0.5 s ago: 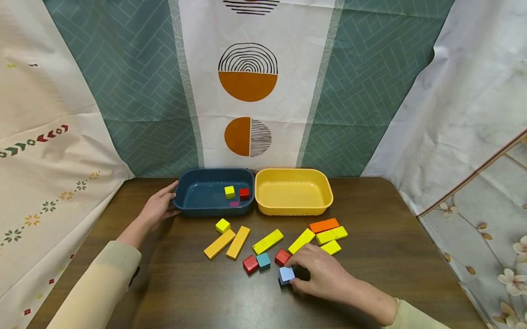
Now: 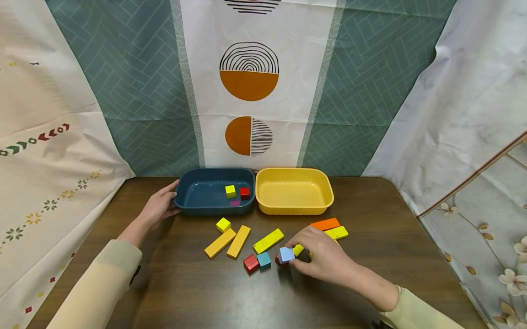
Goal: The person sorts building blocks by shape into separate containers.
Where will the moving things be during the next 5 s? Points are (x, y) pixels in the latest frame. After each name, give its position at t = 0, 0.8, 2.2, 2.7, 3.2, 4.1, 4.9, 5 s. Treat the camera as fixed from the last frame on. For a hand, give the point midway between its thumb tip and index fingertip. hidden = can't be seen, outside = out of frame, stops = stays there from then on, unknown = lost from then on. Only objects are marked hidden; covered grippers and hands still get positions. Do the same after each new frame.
light blue cube: (287, 255) (283, 216) (257, 184) (249, 182) (242, 182) (230, 196) stops
right hand: (286, 257) (284, 220) (257, 185) (248, 182) (242, 183) (238, 182) (250, 175) (253, 176)

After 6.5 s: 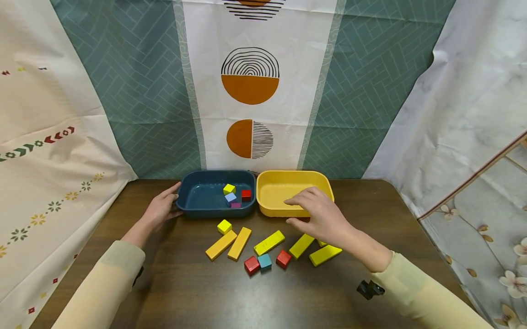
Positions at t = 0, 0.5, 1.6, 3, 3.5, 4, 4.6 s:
red cube: (283, 260) (283, 260) (283, 260) (283, 260) (284, 259) (283, 258) (284, 244)
right hand: (284, 215) (285, 231) (280, 260) (279, 261) (278, 260) (280, 261) (282, 246)

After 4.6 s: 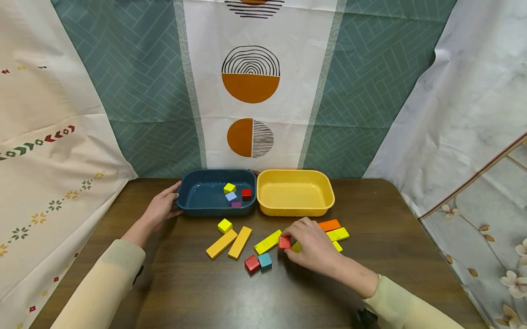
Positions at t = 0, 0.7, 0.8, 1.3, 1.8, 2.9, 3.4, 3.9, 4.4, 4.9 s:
red cube: (284, 243) (273, 212) (271, 209) (263, 197) (258, 187) (247, 186) (240, 201) stops
right hand: (282, 245) (271, 214) (269, 211) (261, 199) (255, 189) (244, 187) (246, 182) (257, 175) (274, 188) (270, 215)

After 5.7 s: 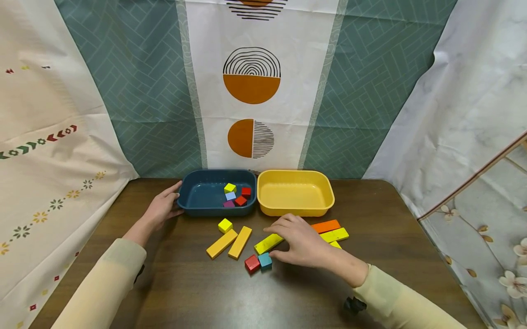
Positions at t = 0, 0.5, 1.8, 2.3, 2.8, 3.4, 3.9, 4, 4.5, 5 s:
teal cube: (265, 261) (265, 261) (265, 261) (265, 261) (266, 259) (269, 239) (261, 217) (258, 213) (247, 195) (236, 188)
right hand: (265, 244) (263, 258) (262, 263) (262, 263) (263, 260) (268, 242) (261, 220) (258, 216) (245, 197) (234, 190)

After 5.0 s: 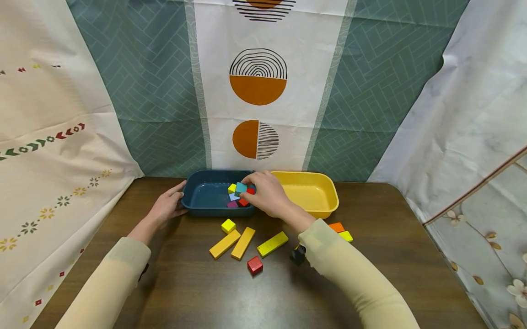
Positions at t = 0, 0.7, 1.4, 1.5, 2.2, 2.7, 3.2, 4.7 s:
teal cube: (240, 189) (228, 191) (214, 203) stops
right hand: (238, 190) (225, 193) (228, 192) (230, 191) (243, 198) (252, 214) (262, 226) (253, 265)

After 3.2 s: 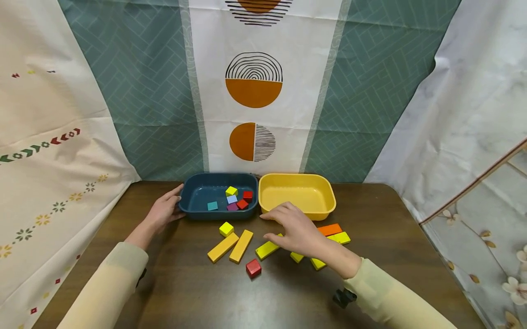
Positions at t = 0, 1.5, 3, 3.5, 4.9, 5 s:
red cube: (254, 269) (254, 269) (253, 269) (252, 269) (252, 221) (251, 217)
right hand: (260, 229) (251, 267) (250, 267) (250, 268) (252, 222) (251, 218)

